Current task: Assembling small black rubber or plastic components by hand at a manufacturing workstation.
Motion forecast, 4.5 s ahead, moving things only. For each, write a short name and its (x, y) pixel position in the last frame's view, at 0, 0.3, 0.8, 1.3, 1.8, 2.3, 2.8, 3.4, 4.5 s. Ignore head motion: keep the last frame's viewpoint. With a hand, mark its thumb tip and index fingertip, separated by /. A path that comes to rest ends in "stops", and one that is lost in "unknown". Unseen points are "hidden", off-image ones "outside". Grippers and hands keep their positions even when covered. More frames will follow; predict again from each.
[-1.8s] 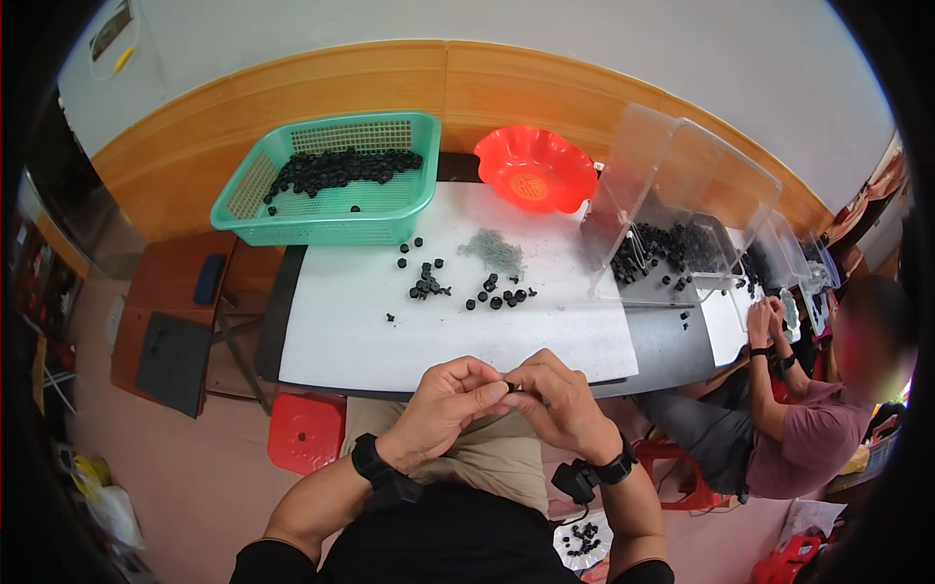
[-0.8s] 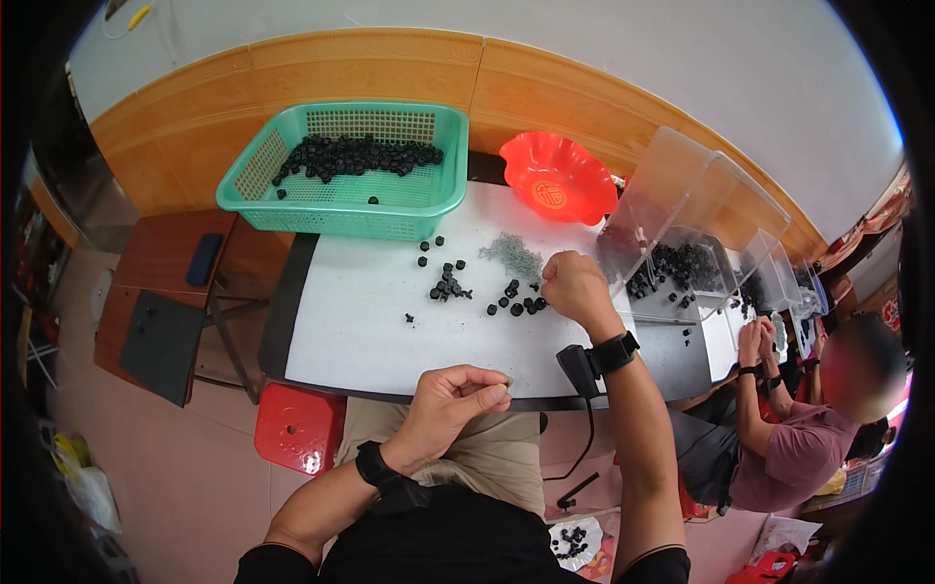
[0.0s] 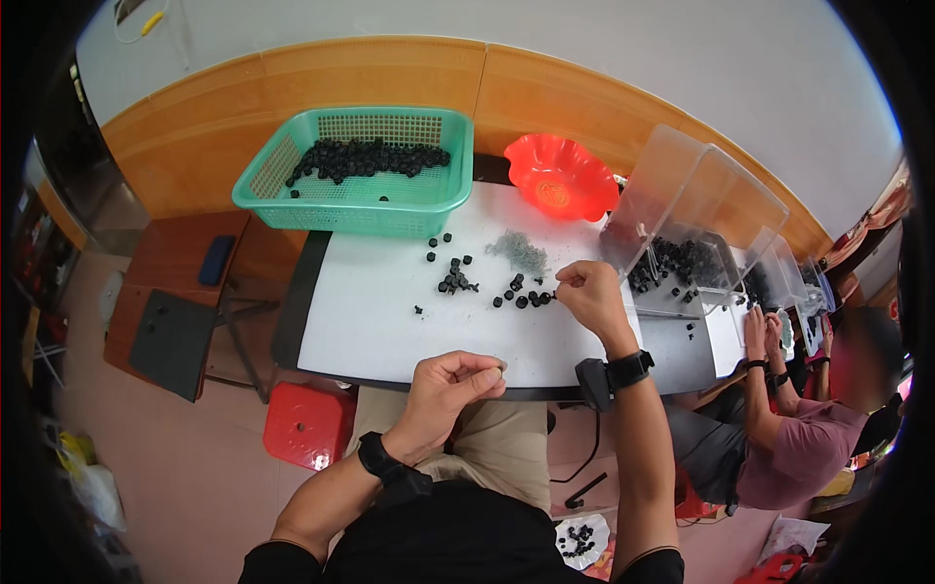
small black plastic insert: (501, 369) (502, 361) (505, 352) (504, 357) (510, 364) (516, 370) (517, 372) (516, 361) (523, 362)
tiny metal spring: (555, 282) (552, 303) (513, 361) (509, 364) (513, 370) (521, 374) (521, 370) (522, 364) hidden
left hand: (490, 374)/(498, 366) (491, 365)/(498, 358) (493, 353)/(501, 344) (493, 358)/(500, 349) (498, 368)/(505, 359) (510, 379)/(513, 365) (513, 383)/(514, 367) (509, 368)/(515, 354) (507, 354)/(521, 350)
right hand: (561, 290)/(561, 280) (562, 309)/(558, 304) (522, 362)/(516, 349) (519, 368)/(513, 363) (522, 371)/(516, 367) (528, 374)/(523, 371) (529, 373)/(527, 361) (521, 382)/(522, 354) (521, 373)/(527, 355)

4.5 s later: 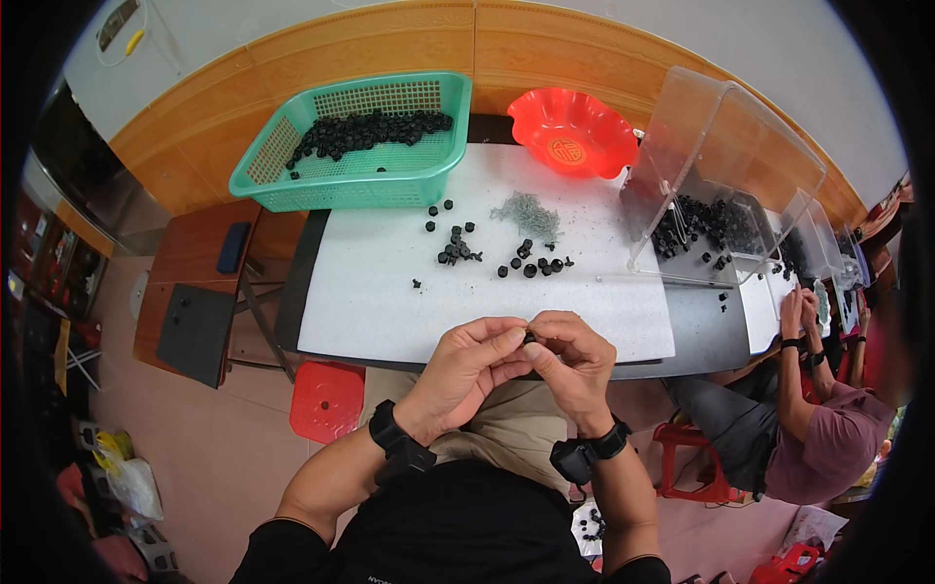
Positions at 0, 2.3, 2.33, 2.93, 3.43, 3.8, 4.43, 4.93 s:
small black plastic insert: (529, 339) (562, 325) (563, 325) (601, 343) (601, 337) (576, 320) (549, 320) (521, 326)
tiny metal spring: hidden (554, 320) (554, 320) (594, 338) (579, 326) (567, 316) (541, 317) (512, 327)
round black plastic cap: (557, 266) (557, 266) (557, 266) (557, 266) (552, 268) (539, 307) (515, 317) (492, 318)
left hand: (511, 331)/(527, 325) (469, 275)/(467, 260) (476, 275)/(475, 259) (546, 271)/(549, 261) (550, 280)/(556, 258) (541, 318)/(540, 301) (505, 320)/(516, 307) (478, 322)/(492, 304)
right hand: (527, 352)/(533, 331) (559, 335)/(563, 322) (560, 335)/(564, 322) (598, 352)/(602, 339) (598, 345)/(600, 334) (575, 329)/(579, 315) (545, 330)/(550, 315) (518, 337)/(523, 318)

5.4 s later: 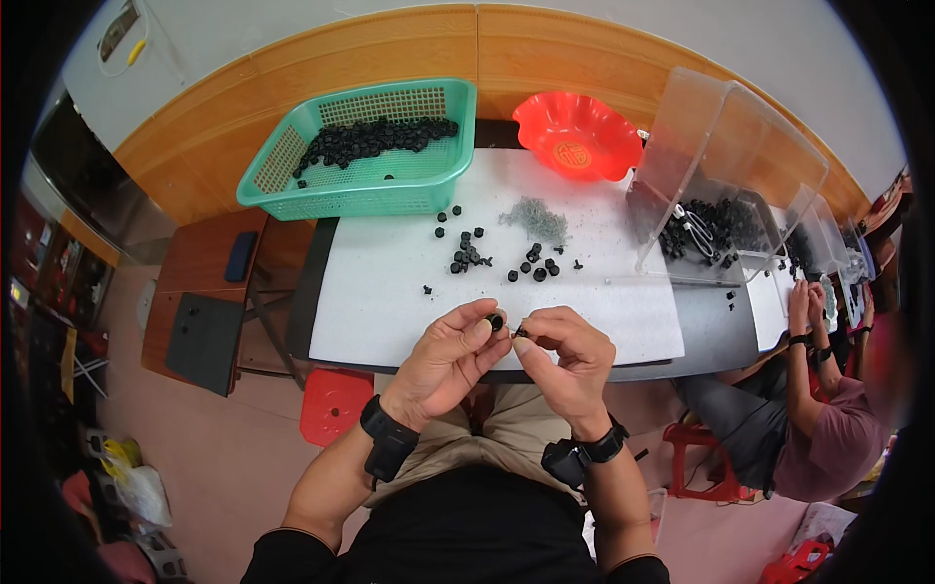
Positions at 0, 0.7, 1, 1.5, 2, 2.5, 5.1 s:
round black plastic cap: (495, 321) (499, 330) (499, 330) (504, 333) (512, 337) (513, 340) hidden
left hand: (480, 326)/(492, 305) (481, 334)/(490, 316) (483, 335)/(493, 317) (489, 339)/(498, 321) (498, 341)/(505, 328) (500, 346)/(509, 333) (466, 297)/(464, 282)
right hand: (520, 344)/(524, 326) (508, 346)/(509, 324) (509, 348)/(510, 326) (510, 347)/(513, 328) (515, 353)/(524, 335) (516, 355)/(524, 341) (638, 313)/(643, 301)

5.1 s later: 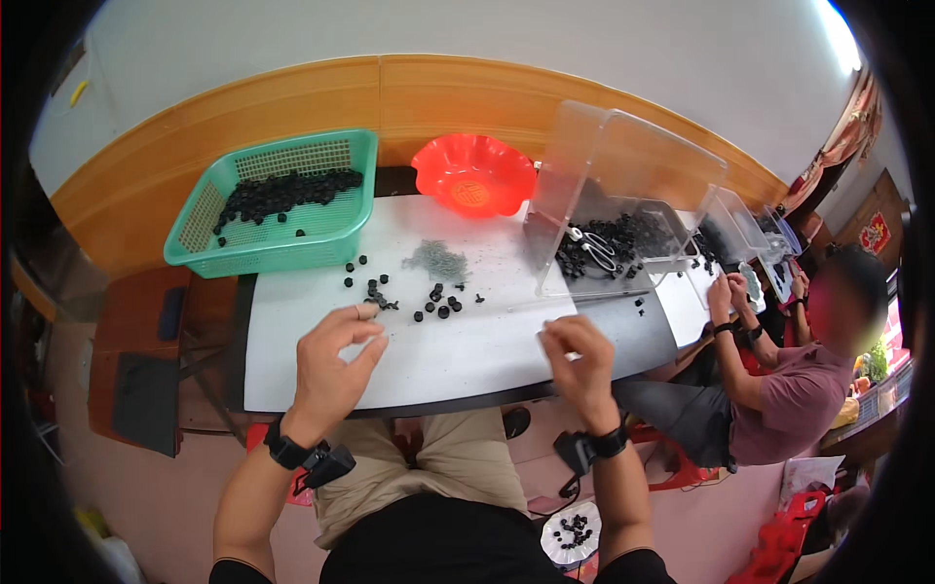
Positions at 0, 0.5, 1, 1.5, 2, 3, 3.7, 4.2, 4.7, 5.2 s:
small black plastic insert: (456, 307) (456, 307) (456, 307) (457, 308) (435, 357) (431, 373) (426, 377) (419, 360) stops
tiny metal spring: hidden hidden hidden hidden hidden hidden hidden (482, 298) (462, 316) (431, 359)
left hand: (379, 341)/(376, 327) (416, 378)/(416, 370) (421, 381)/(419, 373) (426, 385)/(424, 375) (432, 377)/(429, 356) (442, 381)/(440, 368) (441, 382)/(441, 371) (432, 369)/(429, 360) (421, 358)/(425, 346) (424, 362)/(427, 343)
right hand: (545, 335)/(548, 324) (583, 283)/(581, 272) (542, 303)/(543, 296) (466, 314)/(463, 307) (448, 360)/(441, 355) (489, 280)/(479, 264) (487, 277)/(482, 271) (493, 298)/(484, 291) (469, 324)/(466, 312) (438, 362)/(430, 350)

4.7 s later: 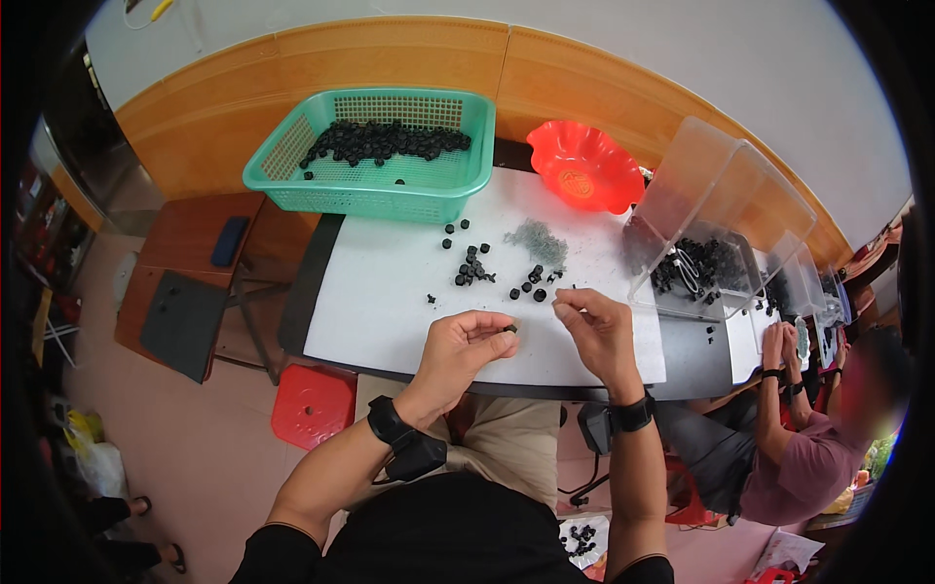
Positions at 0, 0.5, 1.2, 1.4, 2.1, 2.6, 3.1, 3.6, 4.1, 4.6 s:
small black plastic insert: (510, 330) (513, 331) (516, 337) (515, 339) (525, 344) (523, 338) (521, 333) (524, 336) (554, 338) (582, 337)
tiny metal spring: (554, 302) (518, 339) hidden hidden (525, 348) (526, 340) (532, 337) (538, 335) (544, 332) (571, 332)
left hand: (508, 336)/(512, 324) (509, 341)/(515, 322) (513, 344)/(517, 327) (513, 347)/(515, 330) (514, 345)/(516, 335) (510, 336)/(520, 317) (505, 328)/(515, 322) (508, 333)/(515, 327) (526, 329)/(521, 307) (534, 307)/(535, 290)
right hand: (559, 312)/(558, 299) (524, 344)/(520, 330) (524, 348)/(520, 333) (525, 348)/(520, 332) (513, 353)/(517, 322) (512, 349)/(524, 314) (515, 345)/(526, 328) (521, 345)/(528, 331) (547, 347)/(558, 333) (571, 347)/(581, 333)

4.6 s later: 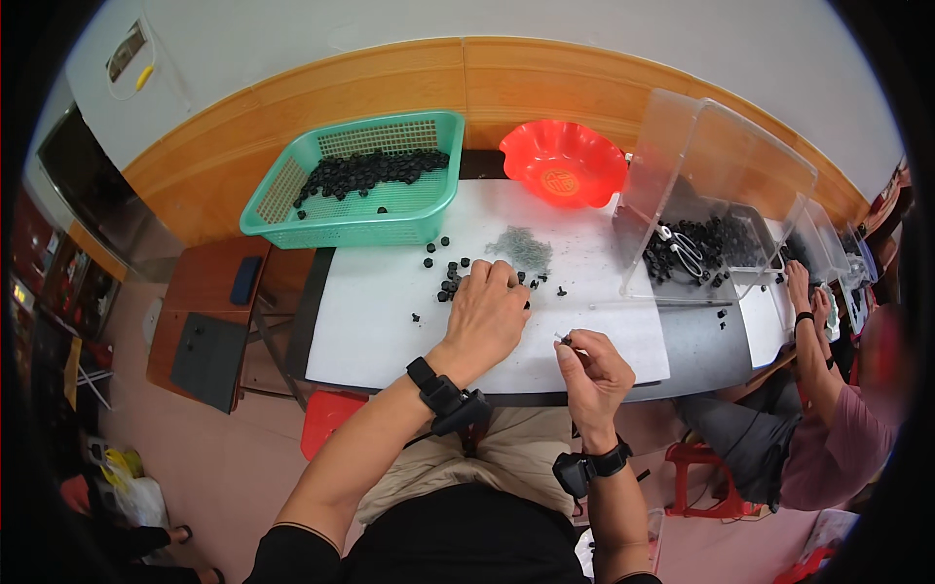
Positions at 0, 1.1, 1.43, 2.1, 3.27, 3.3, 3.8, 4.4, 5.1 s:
small black plastic insert: (565, 340) (548, 343) (542, 343) (519, 354) hidden hidden hidden hidden hidden
tiny metal spring: (558, 336) (539, 338) (533, 339) hidden hidden hidden hidden hidden hidden
round black plastic cap: (526, 305) (520, 347) (514, 349) (509, 351) (515, 359) (515, 359) (515, 360) (513, 364) (518, 374)
left hand: (524, 314)/(522, 297) (515, 356)/(526, 339) (502, 354)/(515, 338) (494, 356)/(505, 339) (502, 362)/(512, 348) (502, 362)/(513, 347) (505, 362)/(516, 349) (504, 371)/(513, 358) (507, 380)/(514, 372)
right hand: (560, 351)/(569, 335) (545, 354)/(549, 337) (540, 356)/(545, 338) (517, 364)/(521, 346) (519, 372)/(522, 351) (519, 372)/(522, 351) (518, 371)/(521, 354) (514, 376)/(519, 361) (512, 383)/(527, 377)

